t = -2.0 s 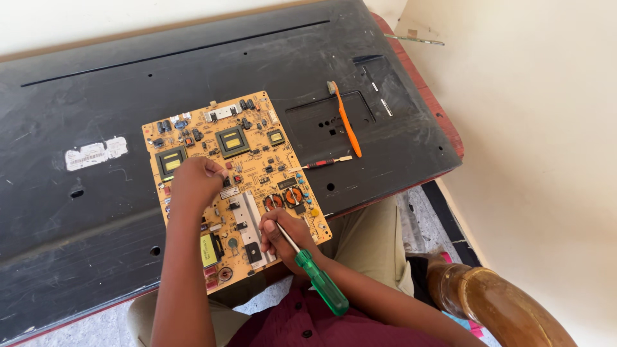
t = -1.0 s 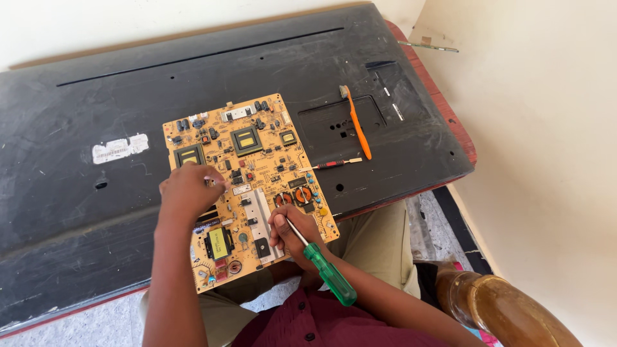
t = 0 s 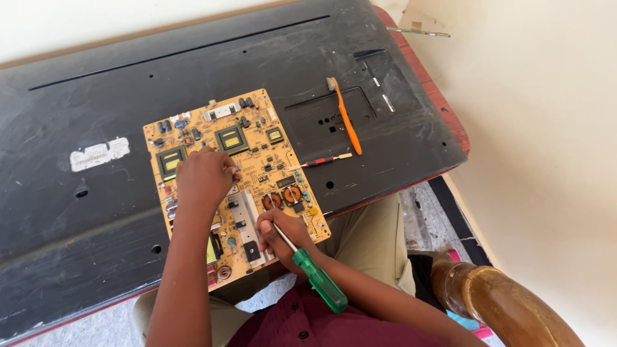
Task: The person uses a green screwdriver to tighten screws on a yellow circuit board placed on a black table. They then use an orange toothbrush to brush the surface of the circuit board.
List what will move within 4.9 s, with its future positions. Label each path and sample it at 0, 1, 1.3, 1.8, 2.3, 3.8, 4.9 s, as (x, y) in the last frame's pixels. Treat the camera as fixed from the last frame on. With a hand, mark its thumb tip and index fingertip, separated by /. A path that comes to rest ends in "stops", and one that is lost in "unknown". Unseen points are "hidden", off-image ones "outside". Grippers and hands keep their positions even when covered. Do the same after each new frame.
green-handled screwdriver: (305, 261) (301, 263) (302, 264) (301, 266) (301, 262) (246, 119) (207, 141)
left hand: (232, 168)/(230, 170) (204, 175)/(203, 174) (216, 185)/(201, 163) (222, 179)/(222, 176) (224, 198)/(233, 176) (224, 200)/(221, 177) (201, 93)/(184, 104)
right hand: (264, 223)/(260, 229) (261, 226)/(258, 232) (260, 227)/(257, 233) (260, 227)/(256, 232) (262, 222)/(255, 220) (224, 160)/(238, 165) (216, 178)/(230, 164)

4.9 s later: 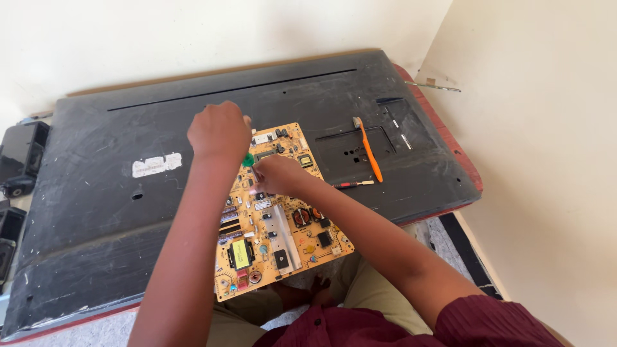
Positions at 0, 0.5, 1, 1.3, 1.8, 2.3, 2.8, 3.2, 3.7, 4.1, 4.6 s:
green-handled screwdriver: (248, 160) hidden hidden hidden (251, 157) (257, 167) (264, 168) (269, 169) (272, 162) (274, 157) (255, 169)
left hand: (250, 120)/(235, 128) (255, 108)/(231, 128) (258, 134)/(241, 134) (262, 126)/(248, 128) (243, 209)/(206, 193) (273, 243)/(257, 221) (268, 243)/(255, 219) (267, 243)/(254, 220) stops
right hand: (250, 193)/(263, 183) (241, 148)/(247, 138) (241, 173)/(248, 159) (243, 174)/(243, 149) (250, 163)/(235, 153) (270, 153)/(274, 149) (268, 180)/(258, 172) (260, 170)/(268, 164) (276, 170)/(273, 169) (261, 165)/(265, 160) (247, 172)/(248, 160)

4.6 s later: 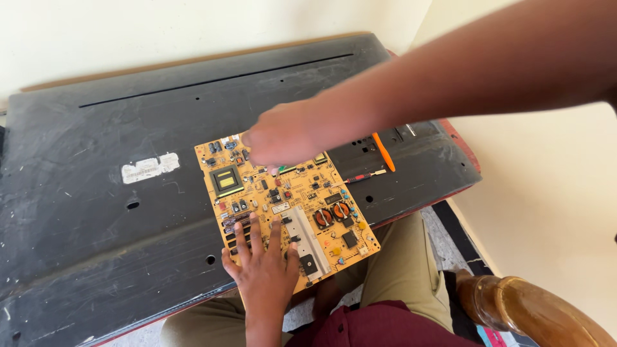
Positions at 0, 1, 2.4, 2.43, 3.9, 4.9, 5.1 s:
green-handled screwdriver: (283, 169) (301, 156) (291, 158) (292, 158) (289, 158) (286, 167) (281, 168)
right hand: (276, 172)/(275, 159) (290, 164)/(302, 113) (278, 167)/(277, 120) (278, 167)/(278, 121) (276, 165)/(274, 123) (252, 155)/(242, 117) (258, 164)/(247, 134)

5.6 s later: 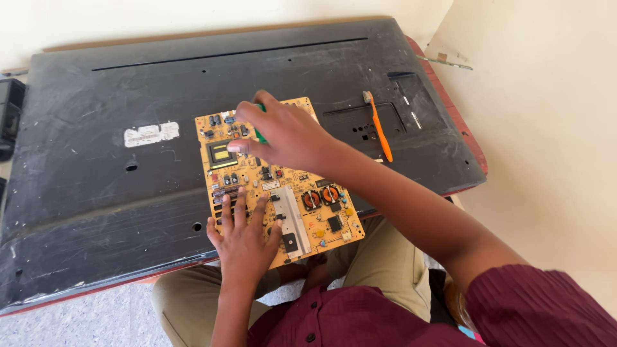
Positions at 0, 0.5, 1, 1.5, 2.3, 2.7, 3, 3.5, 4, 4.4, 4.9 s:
green-handled screwdriver: (260, 135) (265, 140) (263, 141) (267, 148) (267, 140) (268, 142) stops
left hand: (277, 223)/(262, 196) (277, 223)/(261, 196) (277, 224)/(260, 197) (277, 174)/(250, 151) (273, 146)/(275, 128) (272, 151)/(273, 133) (266, 147)/(265, 131) (280, 156)/(275, 138) (282, 150)/(271, 127) (275, 148)/(265, 136) (259, 145)/(264, 140)
right hand: (232, 147)/(227, 113) (242, 137)/(229, 101) (256, 142)/(224, 110) (229, 123)/(268, 118) (259, 149)/(253, 119) (253, 141)/(259, 120) (252, 139)/(252, 116) (254, 140)/(270, 131) (247, 129)/(275, 126) (246, 123)/(276, 126) (234, 125)/(268, 116)

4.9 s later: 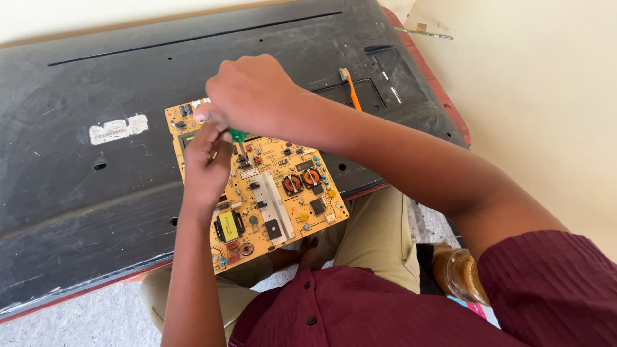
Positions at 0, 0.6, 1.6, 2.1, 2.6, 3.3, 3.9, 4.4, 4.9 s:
green-handled screwdriver: (237, 135) (232, 129) (241, 133) (223, 132) (243, 121) (305, 126) stops
left hand: (231, 135)/(235, 129) (245, 133)/(239, 109) (237, 143)/(242, 129) (227, 136)/(212, 111) (242, 170)/(239, 162) (246, 168)/(242, 168) (246, 167)/(241, 166) (235, 147)/(228, 148) (239, 170)/(236, 165)
right hand: (199, 116)/(235, 103) (213, 122)/(224, 109) (238, 131)/(244, 122) (225, 137)/(205, 109) (227, 131)/(233, 121) (292, 127)/(295, 121) (291, 129)/(292, 122) (291, 130)/(292, 122) (295, 134)/(294, 130)

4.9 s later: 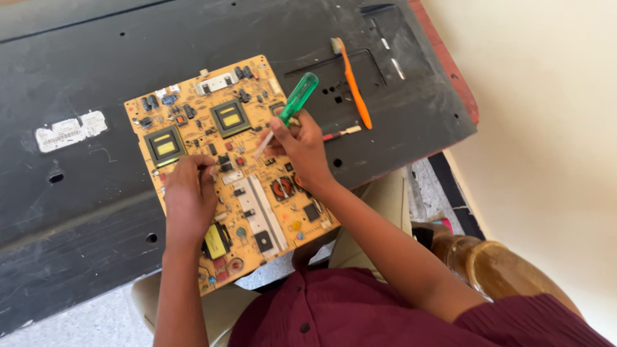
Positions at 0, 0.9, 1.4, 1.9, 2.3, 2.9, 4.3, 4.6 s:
green-handled screwdriver: (286, 114) (285, 127) (281, 122) (278, 125) stops
left hand: (212, 168)/(208, 163) (222, 166)/(218, 159) (226, 171)/(224, 159) (223, 179)/(225, 162) (224, 187)/(227, 170) (224, 184)/(227, 171) (227, 167)/(218, 146) (230, 166)/(215, 145)
right hand: (276, 121)/(275, 114) (272, 137)/(282, 118) (268, 134)/(277, 114) (267, 138)/(275, 117) stops

